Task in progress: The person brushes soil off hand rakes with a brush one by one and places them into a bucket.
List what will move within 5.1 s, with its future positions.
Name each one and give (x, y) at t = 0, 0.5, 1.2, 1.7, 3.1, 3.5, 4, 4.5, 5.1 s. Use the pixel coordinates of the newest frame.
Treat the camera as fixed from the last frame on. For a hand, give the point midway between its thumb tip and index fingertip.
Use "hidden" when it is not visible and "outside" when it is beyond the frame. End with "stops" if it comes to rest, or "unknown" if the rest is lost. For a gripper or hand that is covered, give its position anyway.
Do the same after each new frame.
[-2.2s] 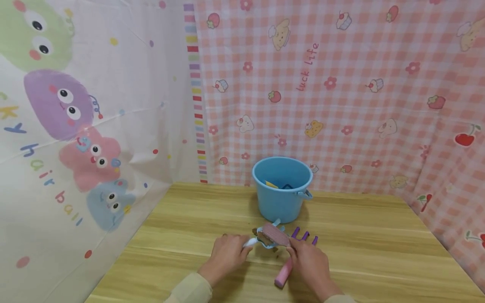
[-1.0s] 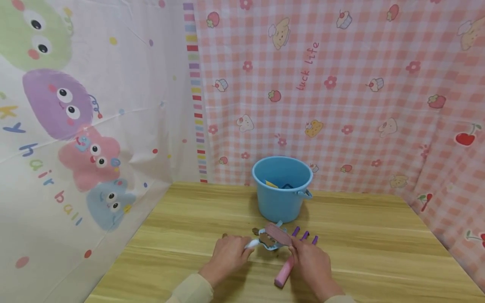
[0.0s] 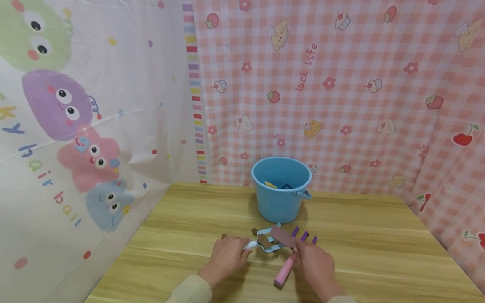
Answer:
pink brush: (288, 241) (277, 243) (282, 241) (283, 236) (280, 241) (283, 241) (288, 242) (280, 242) (284, 241)

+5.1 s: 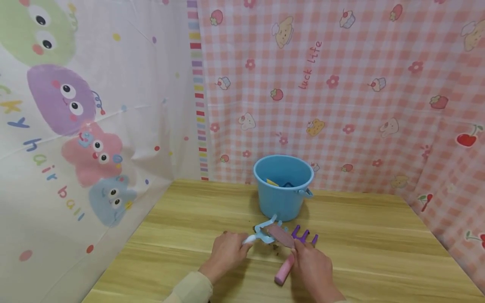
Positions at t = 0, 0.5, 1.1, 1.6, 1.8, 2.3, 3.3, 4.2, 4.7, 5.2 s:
pink brush: (285, 239) (286, 233) (290, 239) (287, 237) (288, 236) (287, 242) (280, 240) (287, 236) (288, 236) (291, 229)
right hand: (290, 241) (289, 235) (293, 240) (290, 238) (289, 238) (290, 246) (284, 244) (290, 238) (292, 238) (292, 230)

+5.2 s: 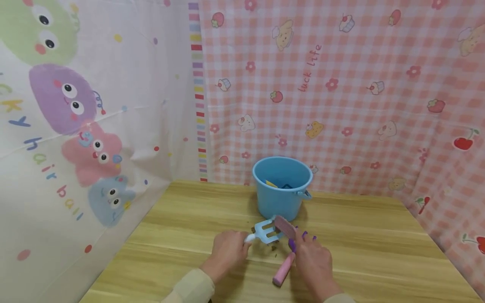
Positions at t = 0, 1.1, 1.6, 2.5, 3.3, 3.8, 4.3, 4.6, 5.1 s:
pink brush: (289, 231) (292, 231) (284, 234) (286, 231) (284, 236) (277, 240) (284, 239) (287, 238) (291, 235)
right hand: (291, 231) (292, 232) (288, 235) (286, 235) (285, 239) (282, 244) (289, 241) (290, 240) (294, 237)

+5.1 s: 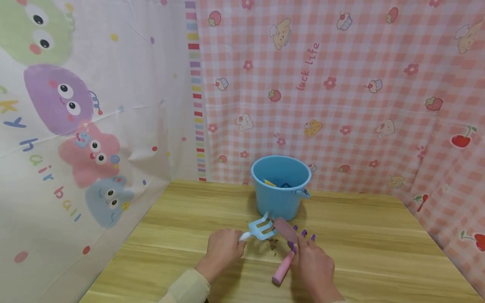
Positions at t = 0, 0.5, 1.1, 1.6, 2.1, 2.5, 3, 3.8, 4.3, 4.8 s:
light blue hand rake: (252, 233) (254, 236) (252, 234) (249, 232) (251, 231) (249, 231) (254, 232) (251, 234) (232, 217) (239, 180)
pink brush: (289, 234) (281, 230) (286, 234) (294, 231) (286, 236) (287, 228) (272, 237) (288, 234) (305, 236) (308, 242)
left hand: (240, 238) (242, 241) (240, 240) (237, 237) (239, 237) (239, 237) (245, 236) (239, 239) (225, 222) (231, 185)
right hand: (293, 236) (284, 231) (288, 236) (295, 234) (289, 238) (288, 232) (274, 239) (292, 236) (308, 239) (310, 245)

